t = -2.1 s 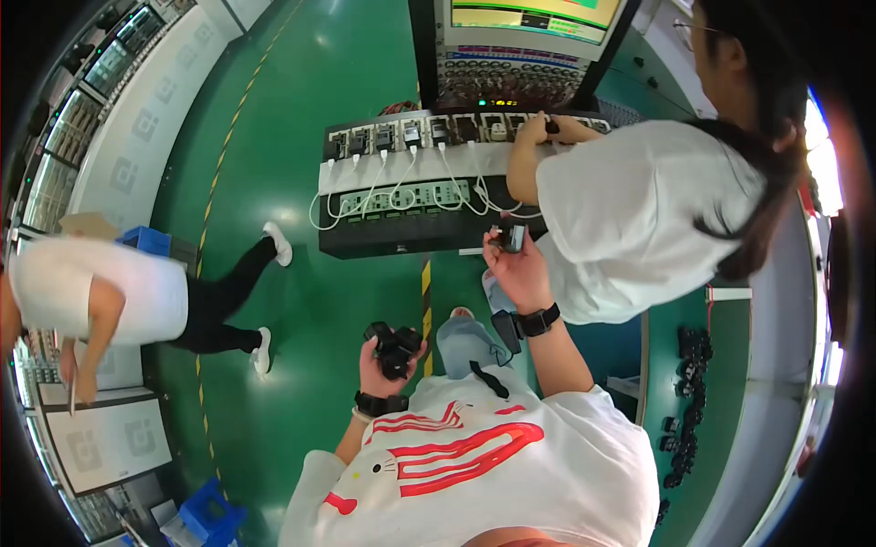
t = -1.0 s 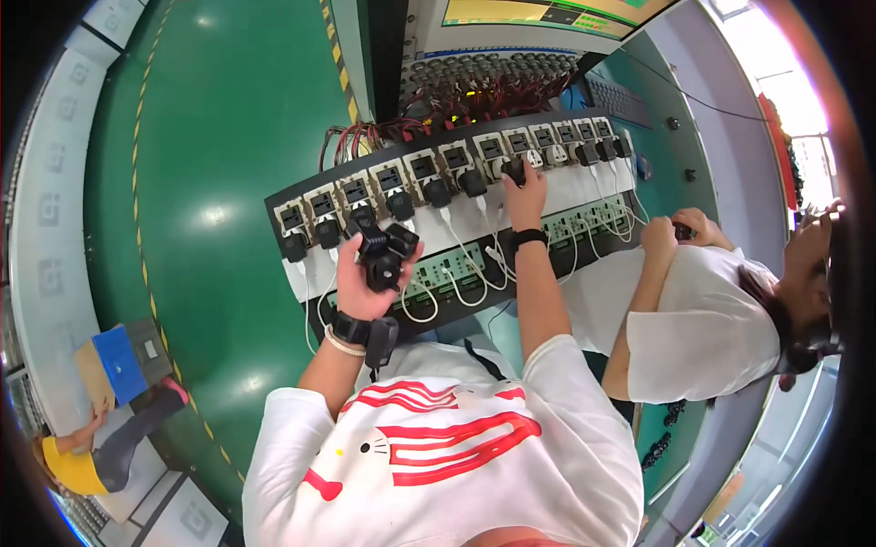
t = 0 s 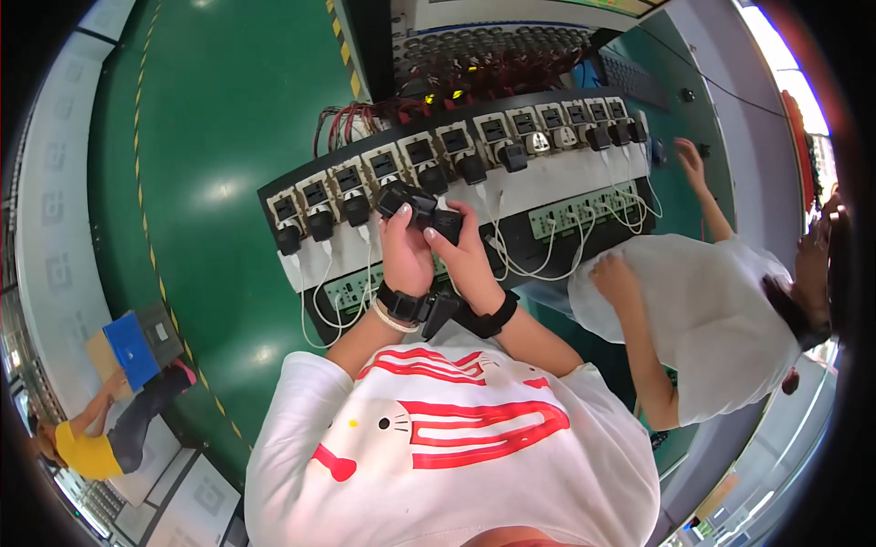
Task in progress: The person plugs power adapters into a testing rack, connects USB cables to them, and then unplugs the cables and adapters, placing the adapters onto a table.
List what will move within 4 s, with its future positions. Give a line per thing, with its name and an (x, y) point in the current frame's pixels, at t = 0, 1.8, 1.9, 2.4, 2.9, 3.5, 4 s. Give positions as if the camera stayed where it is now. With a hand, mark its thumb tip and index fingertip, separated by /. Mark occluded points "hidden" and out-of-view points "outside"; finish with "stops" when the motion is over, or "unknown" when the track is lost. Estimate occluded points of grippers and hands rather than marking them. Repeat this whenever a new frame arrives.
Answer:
black power adapter: (445, 223) (545, 149) stops
black power adapter: (419, 209) (466, 233) (465, 227) (568, 137) (577, 144) stops
black power adapter: (393, 200) (443, 246) (439, 242) (408, 237) (422, 233) (618, 142) (603, 141)
left hand: (403, 209)/(402, 198) (451, 261)/(455, 222) (448, 258)/(449, 220) (426, 247)/(405, 215) (437, 244)/(418, 203) (430, 239)/(427, 211) (432, 248)/(438, 234)
right hand: (427, 234)/(444, 203) (475, 222)/(468, 206) (481, 219)/(475, 200) (564, 147)/(575, 128) (488, 231)/(476, 185) (597, 147)/(614, 135) (602, 145)/(613, 130)

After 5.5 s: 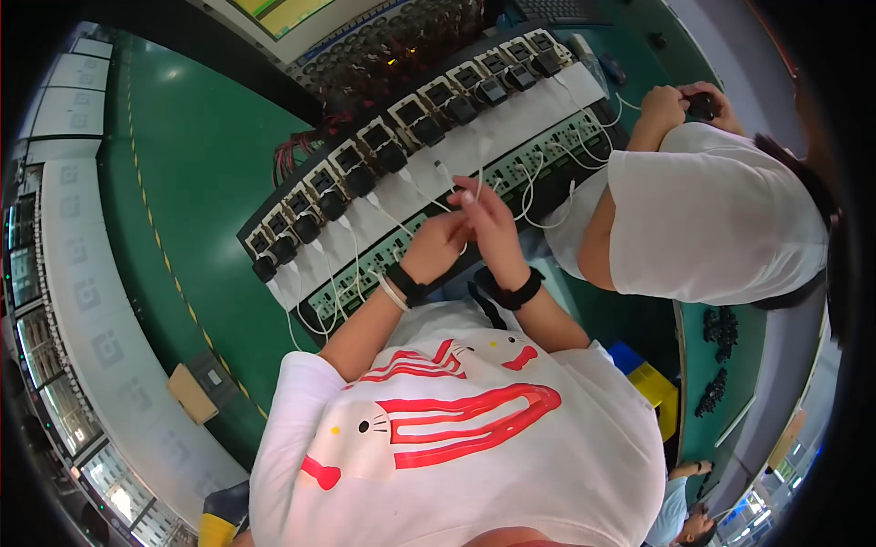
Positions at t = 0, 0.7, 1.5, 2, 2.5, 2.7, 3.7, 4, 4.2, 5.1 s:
white USB cable: hidden hidden hidden hidden (471, 213) (463, 217) (473, 171) (476, 180) (482, 176) (482, 176)
left hand: (467, 223)/(470, 225) (430, 127)/(426, 115) (432, 132)/(428, 122) (433, 132)/(430, 121) (430, 129)/(426, 119) (432, 126)/(428, 117) (461, 109)/(456, 101) (461, 107)/(457, 100) (460, 107)/(455, 99) (432, 152)/(435, 132)
right hand: (474, 194)/(465, 184) (444, 150)/(438, 166) (443, 160)/(441, 158) (440, 157)/(439, 156) (455, 168)/(461, 164) (451, 186)/(458, 175) (470, 131)/(466, 145) (474, 132)/(474, 143) (528, 160)/(540, 148) (540, 198)/(526, 190)

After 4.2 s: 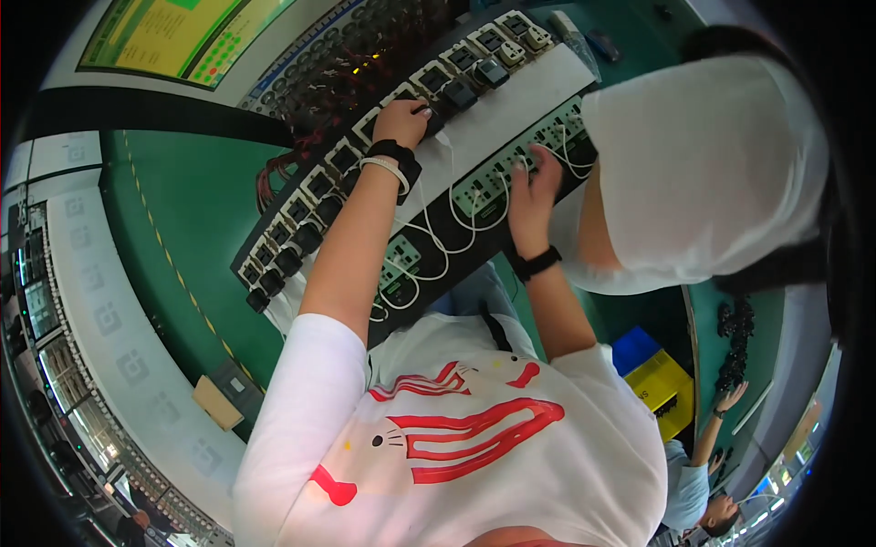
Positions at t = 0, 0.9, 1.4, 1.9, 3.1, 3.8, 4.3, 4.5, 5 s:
white USB cable: (428, 226) (428, 226) (428, 226) (428, 226) (423, 203) (432, 221) stops
white USB cable: (504, 205) (511, 222) (485, 169) (481, 176) (487, 165) stops
left hand: (432, 111)/(428, 102) (406, 166)/(408, 143) (466, 96)/(456, 79) (467, 100)/(459, 83) (405, 127)/(403, 132) (373, 163)/(361, 143) (377, 340)/(362, 333) (370, 317)/(396, 322) (366, 311)/(387, 301)
right hand: (510, 167)/(524, 150) (509, 229)/(494, 218) (483, 116)/(475, 125) (481, 115)/(480, 128) (415, 166)/(421, 182) (449, 220)/(447, 208) (432, 300)/(439, 309) (424, 291)/(430, 308) (454, 307)/(460, 312)

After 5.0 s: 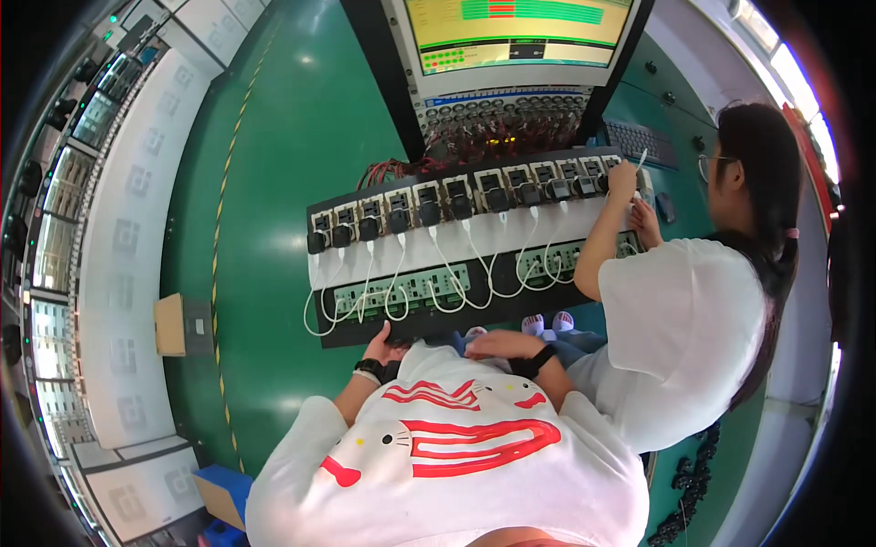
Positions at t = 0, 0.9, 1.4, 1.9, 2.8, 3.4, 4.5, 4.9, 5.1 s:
black power adapter: (461, 206) (456, 218) (421, 309) (403, 339) (443, 258) (462, 218) stops
black power adapter: (430, 213) (430, 213) (430, 213) (430, 213) (430, 213) (435, 216) (296, 140) (438, 227) (432, 223)
white USB cable: (485, 267) (458, 281) (457, 299) (454, 320) (470, 286) hidden (493, 282) stops
white USB cable: (452, 273) (452, 273) (452, 273) (452, 273) hidden hidden (435, 301) (431, 295) (439, 287)
left hand: (385, 321)/(405, 325) (408, 334)/(406, 312) (422, 321)/(424, 300) (385, 346)/(397, 325) (466, 246)/(480, 229) (380, 236)/(379, 205) (316, 167)/(314, 143) (433, 244)/(446, 220) (388, 219)/(394, 192)
right hand: (471, 344)/(469, 355) (448, 238)/(455, 201) (425, 316)/(433, 314) (404, 347)/(414, 341) (476, 270)/(477, 262) (426, 230)/(432, 206) (449, 298)/(451, 308) (439, 253)/(443, 245) (405, 237)/(412, 218)

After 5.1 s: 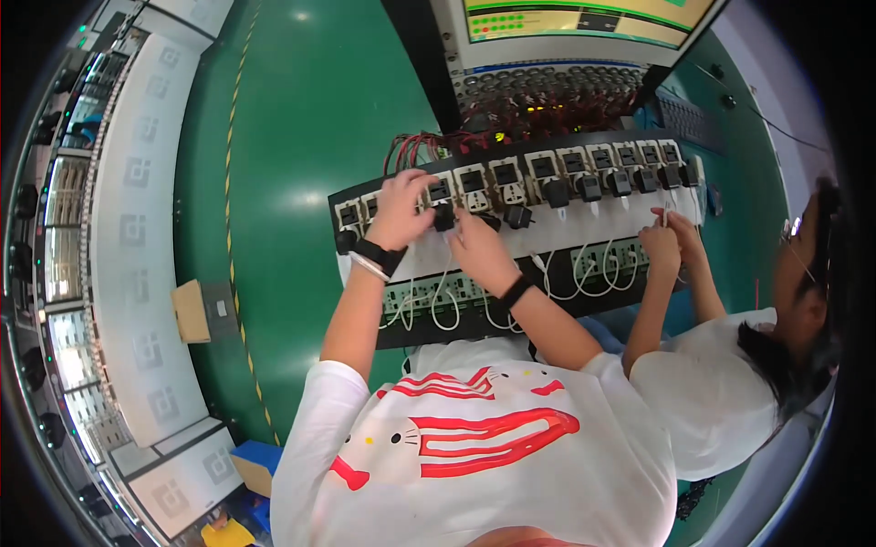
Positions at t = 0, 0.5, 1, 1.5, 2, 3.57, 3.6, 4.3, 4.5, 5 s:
black power adapter: (443, 216) (425, 275) (430, 295) (422, 343) (309, 199) (420, 222) stops
black power adapter: (408, 226) (408, 226) (408, 226) (408, 226) (408, 226) (389, 294) (391, 299) (413, 254) (439, 246) (441, 247)
white USB cable: (493, 298) (518, 276) stops
white USB cable: (441, 287) (464, 314) (452, 298) (466, 308) (493, 324) (437, 311) stops
white USB cable: (413, 281) (413, 281) (413, 281) (413, 281) (413, 281) (423, 324) (428, 327) (482, 306) (466, 329) hidden
left hand: (429, 214)/(435, 183) (436, 297)/(450, 245) (427, 313)/(432, 282) (413, 357)/(416, 336) (322, 211)/(317, 185) (403, 316)/(397, 277) (401, 320)/(397, 286) (412, 268)/(413, 244) (440, 259)/(439, 233) (306, 276)/(305, 266)
right hand: (450, 235)/(456, 211) (436, 283)/(429, 254) (448, 300)/(450, 293) (434, 349)/(443, 349) (500, 281)/(492, 296) (410, 300)/(407, 304) (410, 303)/(409, 304) (488, 275)/(484, 278) (454, 260)/(454, 249) (346, 253)/(345, 229)

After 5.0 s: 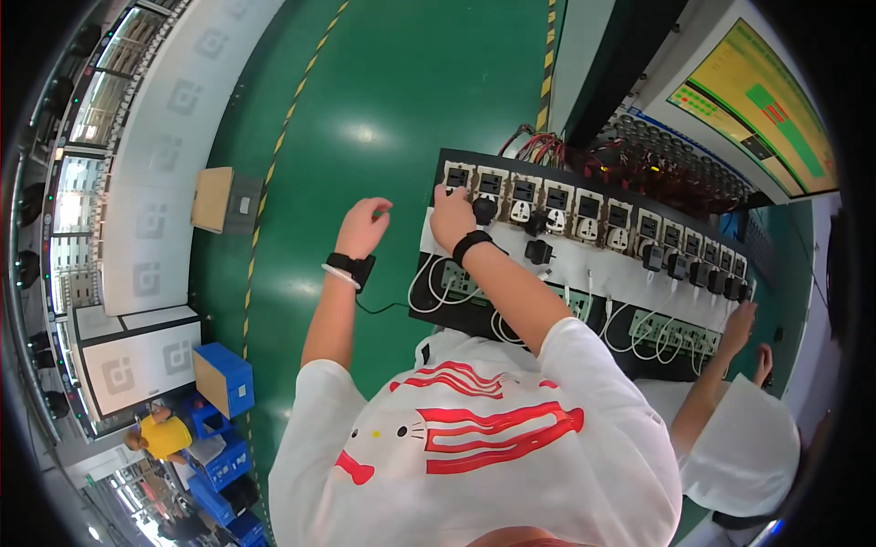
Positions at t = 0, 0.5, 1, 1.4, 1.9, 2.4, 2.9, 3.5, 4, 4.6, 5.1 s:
black power adapter: (445, 196) (428, 202) (418, 223) (391, 317) (374, 266) (385, 197) (447, 225) (456, 240) stops
black power adapter: (483, 211) (483, 211) (483, 211) (483, 211) (483, 211) (483, 211) (480, 208) (487, 282) (487, 298) (401, 197) (576, 233)
white USB cable: (413, 280) (411, 274) (433, 274) (423, 354) (410, 333) (418, 246) (446, 303) stops
white USB cable: (433, 271) (433, 271) (433, 271) (433, 271) (433, 271) (433, 271) (433, 271) (472, 332) (445, 325) (478, 303) (480, 318)
left hand: (385, 217)/(387, 206) (428, 224)/(423, 189) (401, 224)/(397, 202) (376, 323)/(381, 305) (369, 280)/(372, 261) (363, 187)/(363, 171) (441, 238)/(449, 214) (442, 264)/(461, 222) (469, 300)/(481, 282) (388, 221)/(403, 186) (460, 259)/(471, 233)
right hand: (433, 212)/(441, 187) (431, 215)/(436, 196) (428, 233)/(432, 238) (400, 321)/(405, 316) (385, 274)/(395, 282) (419, 244)/(427, 251) (472, 225)/(499, 212) (482, 297)/(482, 289) (483, 308)/(492, 310) (492, 317)/(500, 288) (557, 244)/(579, 230)

